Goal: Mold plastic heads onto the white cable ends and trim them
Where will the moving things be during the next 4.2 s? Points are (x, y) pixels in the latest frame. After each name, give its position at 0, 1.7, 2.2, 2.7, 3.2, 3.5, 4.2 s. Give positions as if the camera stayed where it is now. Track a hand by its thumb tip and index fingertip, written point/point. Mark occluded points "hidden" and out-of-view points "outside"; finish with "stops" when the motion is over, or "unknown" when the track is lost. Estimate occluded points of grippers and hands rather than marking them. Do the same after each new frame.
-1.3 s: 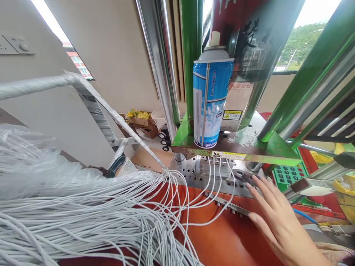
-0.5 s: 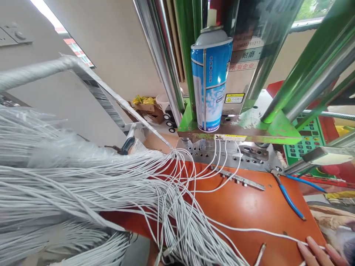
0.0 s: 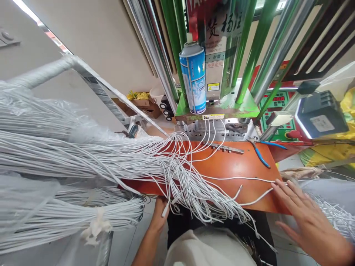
blue-handled cutting pliers: (261, 149) hidden (232, 218) (229, 216) (231, 217) (229, 216) (230, 206)
white cable with molded head: (166, 209) (195, 200) (203, 203) (202, 205) (206, 201) (207, 201) (208, 197)
left hand: (172, 192)/(175, 195) (194, 192)/(195, 195) (206, 191)/(202, 202) (210, 193)/(202, 201) (206, 187)/(207, 203) (206, 190)/(205, 204) (203, 187)/(207, 201)

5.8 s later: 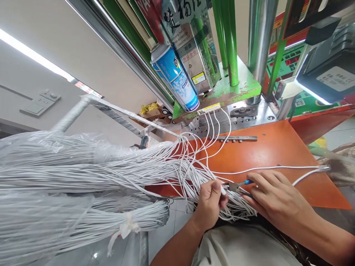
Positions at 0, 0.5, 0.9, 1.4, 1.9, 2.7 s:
white cable with molded head: (222, 190) (221, 192) (220, 196) (223, 199) (219, 200) (217, 200)
left hand: (218, 181)/(224, 198) (216, 184)/(220, 200) (215, 188)/(219, 205) (216, 189)/(226, 212) (213, 192)/(218, 213) (211, 191)/(216, 211)

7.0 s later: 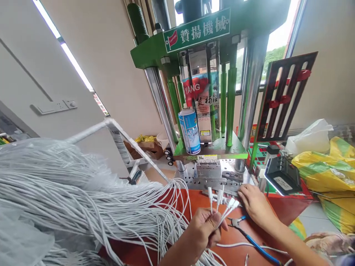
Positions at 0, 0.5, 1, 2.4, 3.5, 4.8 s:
bunch of four white cables: (221, 205) (235, 211) (229, 200) (221, 196) (232, 200) hidden
left hand: (220, 210)/(225, 229) (231, 213)/(232, 234) (227, 205)/(230, 219) (220, 200)/(220, 212) (229, 208)/(228, 226) (212, 213)/(206, 224)

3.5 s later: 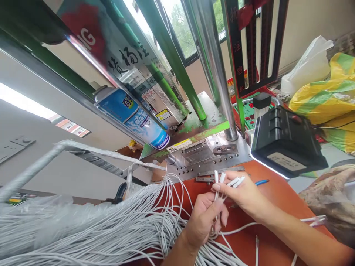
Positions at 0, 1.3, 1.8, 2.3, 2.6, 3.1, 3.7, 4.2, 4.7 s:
blue-handled cutting pliers: (257, 184) (257, 184) (257, 184) (260, 184) (223, 191) (225, 182) (231, 190) hidden hidden
white cable with molded head: hidden hidden (194, 186) (196, 199) (192, 194) (194, 196) (198, 206) (190, 200) (180, 193)
left hand: (223, 197)/(227, 216) (203, 209)/(203, 221) (192, 189)/(203, 186) (192, 187)/(199, 191) (193, 185)/(198, 180) (195, 185)/(198, 178) (203, 198)/(204, 191) unknown

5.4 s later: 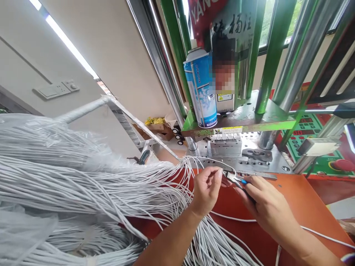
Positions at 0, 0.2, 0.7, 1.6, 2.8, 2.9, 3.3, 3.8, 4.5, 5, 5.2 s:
blue-handled cutting pliers: (242, 185) (240, 193) (241, 196) (240, 190) (240, 183) (240, 182) (247, 201) (242, 182) (241, 186) (241, 182) (242, 186)
white cable with molded head: (227, 173) (228, 176) (223, 183) (223, 176) (221, 173) (222, 175) (226, 185) (225, 178) (222, 176) (222, 173) (221, 171)
left hand: (222, 173)/(223, 174) (222, 174)/(215, 185) (220, 172)/(217, 184) (220, 171)/(215, 183) (217, 168)/(220, 179) (218, 169)/(220, 179) (221, 172)/(222, 181) (219, 168)/(221, 175) (220, 168)/(221, 181) (221, 168)/(222, 181) (220, 168)/(220, 178)
right hand: (237, 190)/(243, 197) (237, 195)/(248, 209) (242, 190)/(243, 212) (236, 194)/(246, 206) (237, 189)/(243, 197) (238, 190)/(243, 198) (239, 190)/(246, 214) (239, 190)/(245, 197) (238, 191)/(247, 203) (238, 191)/(245, 199) (239, 192)/(252, 206)

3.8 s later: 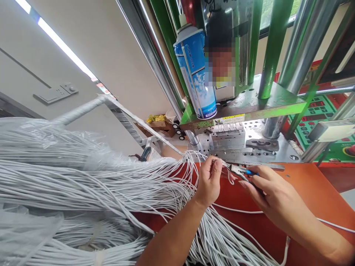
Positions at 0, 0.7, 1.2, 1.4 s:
white cable with molded head: (227, 170) (225, 169) (225, 166) (224, 163)
right hand: (243, 182)/(250, 189) (242, 183)/(252, 195) (242, 183)/(250, 191) (243, 184)/(257, 198)

